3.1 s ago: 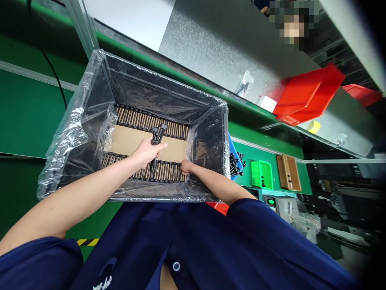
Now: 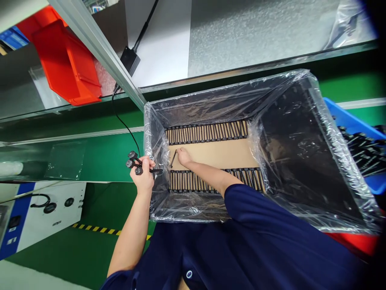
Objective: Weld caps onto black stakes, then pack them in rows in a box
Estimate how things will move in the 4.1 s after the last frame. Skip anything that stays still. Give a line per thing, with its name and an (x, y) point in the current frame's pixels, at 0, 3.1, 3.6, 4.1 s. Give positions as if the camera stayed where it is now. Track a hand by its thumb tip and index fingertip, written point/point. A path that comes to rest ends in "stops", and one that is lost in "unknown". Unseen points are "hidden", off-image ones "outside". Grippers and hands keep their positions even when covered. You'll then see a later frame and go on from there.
small bunch of black capped stakes: (139, 165) (163, 159) stops
black capped stake: hidden (179, 146) (175, 156) (174, 159)
left hand: (145, 158)/(146, 157) (170, 152)/(168, 155) (172, 152)/(169, 156) (174, 155)/(167, 154)
right hand: (177, 154)/(175, 154) (177, 147)/(177, 150) (174, 163)/(173, 164) (176, 163)/(172, 163)

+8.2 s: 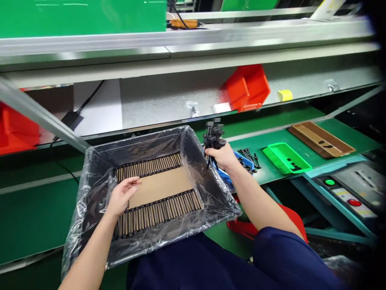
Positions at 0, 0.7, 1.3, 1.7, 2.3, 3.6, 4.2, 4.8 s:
large bunch of black capped stakes: hidden (112, 191) (105, 193) (86, 190) (84, 190) (90, 189) (95, 190) (91, 188)
black capped stake: hidden hidden (141, 181) (149, 189) (133, 183) hidden hidden hidden
black capped stake: hidden hidden hidden hidden hidden hidden (120, 185) (135, 194)
left hand: (137, 187)/(137, 179) (115, 196)/(125, 190) (116, 188)/(118, 188) (100, 189)/(101, 186) (98, 189)/(97, 187) (105, 188)/(102, 186) (111, 186)/(110, 185) (106, 184)/(103, 186)

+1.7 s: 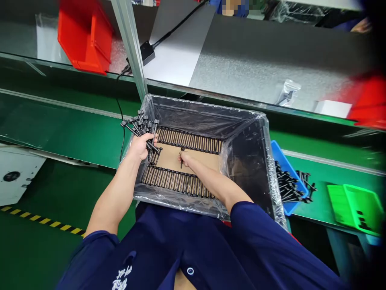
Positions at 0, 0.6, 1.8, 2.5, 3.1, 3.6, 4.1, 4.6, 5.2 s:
black capped stake: (182, 157) (167, 145) hidden hidden hidden hidden hidden hidden hidden
black capped stake: hidden hidden hidden (165, 141) (164, 155) hidden hidden hidden hidden
left hand: (155, 135)/(154, 133) (154, 135)/(151, 133) (157, 137)/(154, 135) (162, 138)/(160, 137) (160, 134)/(154, 134) (161, 135)/(155, 136) (163, 137)/(158, 136) (159, 135)/(153, 133) (159, 134)/(154, 133)
right hand: (179, 151)/(178, 152) (166, 148)/(165, 149) (161, 156)/(159, 156) (165, 133)/(165, 135) (163, 156)/(165, 155) unknown

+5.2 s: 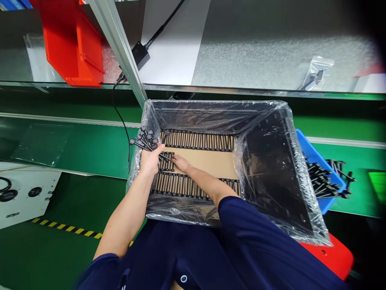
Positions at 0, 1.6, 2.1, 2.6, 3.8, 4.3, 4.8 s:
large bunch of black capped stakes: (149, 145) (151, 145) (155, 146) (153, 144) (164, 148) (158, 145) (157, 146)
black capped stake: hidden hidden (170, 145) (182, 160) hidden hidden hidden
black capped stake: hidden hidden hidden hidden (173, 152) (185, 158) hidden
left hand: (165, 145)/(159, 143) (166, 145)/(162, 145) (171, 146)/(167, 145) (167, 148)/(163, 144) (180, 155)/(174, 152) (172, 148)/(167, 147) (173, 147)/(168, 148)
right hand: (174, 161)/(172, 162) (173, 158)/(176, 161) (167, 146)/(169, 147) (185, 160)/(183, 161) (172, 148)/(174, 152) (184, 160)/(184, 160) unknown

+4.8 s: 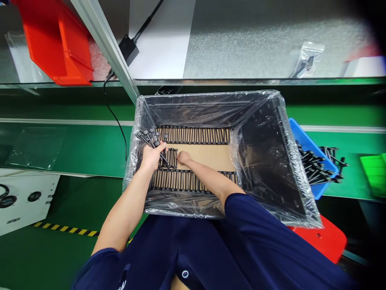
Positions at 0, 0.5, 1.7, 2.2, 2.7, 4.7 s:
large bunch of black capped stakes: (151, 143) (155, 144) (155, 143) (161, 144) (160, 142) (157, 142)
black capped stake: hidden hidden hidden (169, 148) (184, 156) hidden
left hand: (168, 143)/(163, 144) (173, 145)/(168, 144) (169, 143)/(164, 143) (174, 150)/(170, 148) (170, 151)/(167, 153) (171, 144)/(166, 143)

